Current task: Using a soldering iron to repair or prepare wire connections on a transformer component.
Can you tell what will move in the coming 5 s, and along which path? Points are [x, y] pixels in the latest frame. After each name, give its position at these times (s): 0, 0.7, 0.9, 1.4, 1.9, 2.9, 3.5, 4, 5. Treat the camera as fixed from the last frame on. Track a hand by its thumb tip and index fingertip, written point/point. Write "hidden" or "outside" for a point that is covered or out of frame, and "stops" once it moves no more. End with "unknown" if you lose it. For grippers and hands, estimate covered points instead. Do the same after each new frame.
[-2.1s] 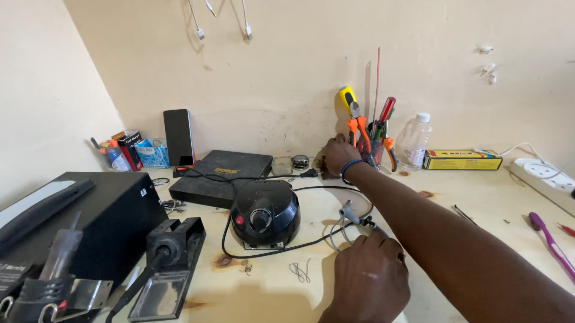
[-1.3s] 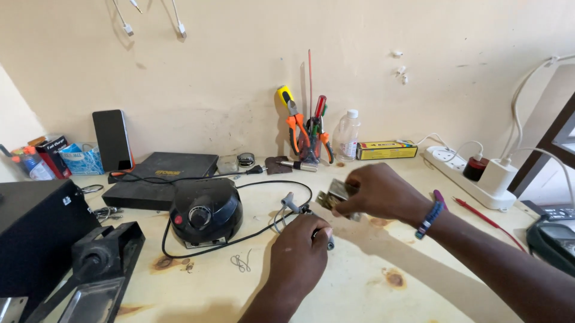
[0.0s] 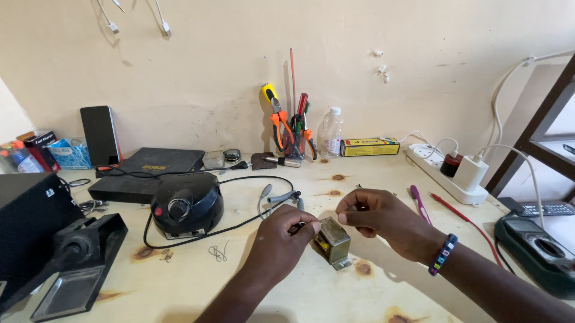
small black round connector: [297, 229] [314, 224] [316, 233] [313, 229] [312, 223] [317, 226] [320, 224] stops
left hand: [317, 223]/[319, 226] [317, 229]/[305, 215] [309, 232]/[308, 220] [325, 230]/[324, 224] [326, 225]/[322, 217] [327, 232]/[331, 224] [325, 232]/[327, 217] [330, 233]/[330, 216] [334, 234]/[331, 214]
right hand: [339, 218]/[340, 220] [335, 228]/[335, 229] [336, 225]/[335, 230] [335, 228]/[332, 232] [331, 230]/[334, 232] [342, 225]/[335, 228] [340, 231]/[335, 235] stops

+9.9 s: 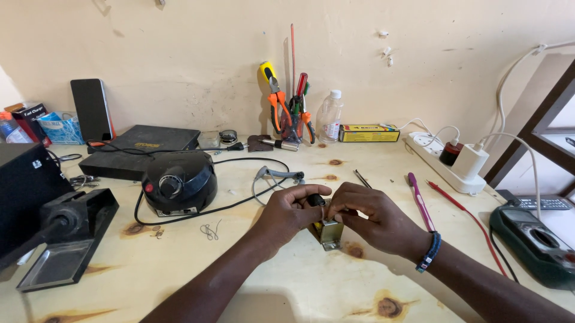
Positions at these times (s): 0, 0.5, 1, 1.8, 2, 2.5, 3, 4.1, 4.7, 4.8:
small black round connector: [315, 200] [315, 200] [316, 199] [316, 200] [315, 199] [307, 179] [312, 185] [315, 204] stops
left hand: [329, 212]/[328, 190] [328, 212]/[327, 190] [327, 212]/[327, 189] [329, 212]/[328, 191] [325, 208]/[326, 187] [319, 185]/[314, 172] [327, 191]/[319, 176] [331, 201]/[333, 202] stops
right hand: [336, 211]/[329, 216] [336, 209]/[329, 213] [335, 210]/[326, 214] [335, 211]/[327, 213] [344, 196]/[336, 190] [352, 192]/[345, 185] [336, 195]/[337, 192] [342, 194]/[341, 199] [342, 196]/[341, 192] [342, 196]/[340, 195]

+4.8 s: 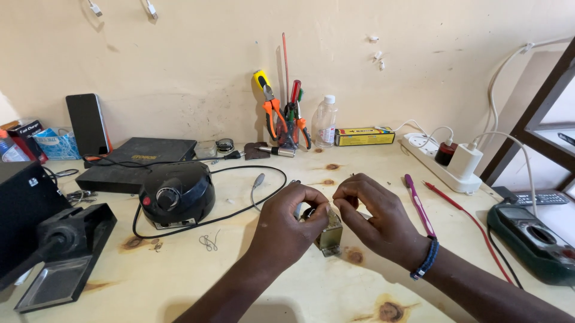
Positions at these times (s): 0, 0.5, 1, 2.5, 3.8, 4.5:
right hand: [338, 202]/[336, 201] [337, 200]/[334, 198] [341, 202]/[338, 202] [337, 200]/[331, 201] [336, 203]/[332, 203] [342, 204]/[339, 212]

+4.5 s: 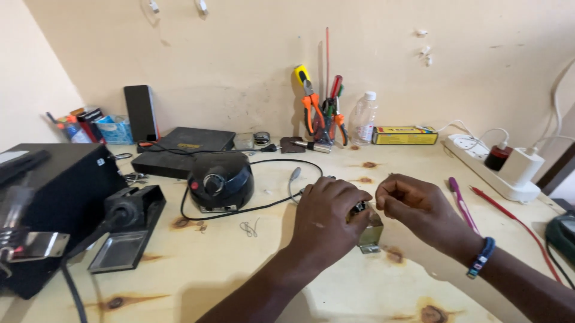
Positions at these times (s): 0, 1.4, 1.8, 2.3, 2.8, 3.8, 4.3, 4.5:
small black round connector: [358, 208] hidden [333, 202] [333, 191] [332, 194] [331, 200] [328, 196] [326, 193]
tangled piece of solder wire: [249, 228] [327, 165] [335, 171] [338, 177] [338, 175] [328, 189] [315, 183] [312, 179]
black corded soldering iron: [96, 235] [96, 235] [96, 235] [96, 235] [96, 235] [96, 235] [86, 240] [75, 232]
left hand: [369, 212]/[367, 198] [336, 176]/[339, 182] [340, 181]/[344, 188] [337, 176]/[339, 178] [335, 177]/[339, 179] [333, 187]/[333, 184] [329, 181]/[334, 182] [326, 177]/[331, 179]
right hand: [383, 202]/[380, 210] [334, 152]/[343, 150] [347, 180]/[348, 181] [346, 185]/[343, 180] [345, 179]/[347, 180] [134, 230]/[125, 213] [82, 239]/[88, 232] [58, 243]/[67, 234]

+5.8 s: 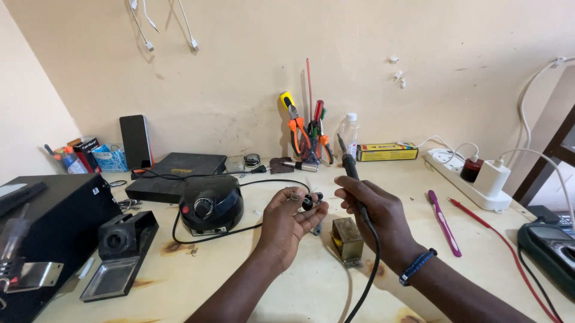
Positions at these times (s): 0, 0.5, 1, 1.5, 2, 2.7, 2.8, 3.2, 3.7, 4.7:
small black round connector: [309, 203] [316, 205] [322, 204] [319, 211] [321, 210] [318, 210] stops
tangled piece of solder wire: [294, 195] [291, 189] [287, 184] [288, 187] [289, 192] stops
black corded soldering iron: [353, 177] [340, 187] [343, 183] [338, 190] [338, 192] [381, 171] [376, 171] [369, 189] [364, 190] [371, 199]
left hand: [304, 192]/[303, 195] [308, 194]/[314, 193] [296, 179]/[299, 183] [300, 185]/[299, 189] [301, 189]/[302, 193] [299, 192]/[303, 195] [298, 192]/[302, 195] [295, 191]/[299, 193] stops
right hand: [345, 197]/[336, 181] [321, 211]/[328, 193] [325, 209]/[330, 193] [326, 216]/[327, 199] [333, 210]/[325, 195] [405, 151]/[374, 165] [396, 156]/[371, 165] [356, 184]/[364, 186] [349, 184]/[353, 186] [347, 189]/[348, 191]

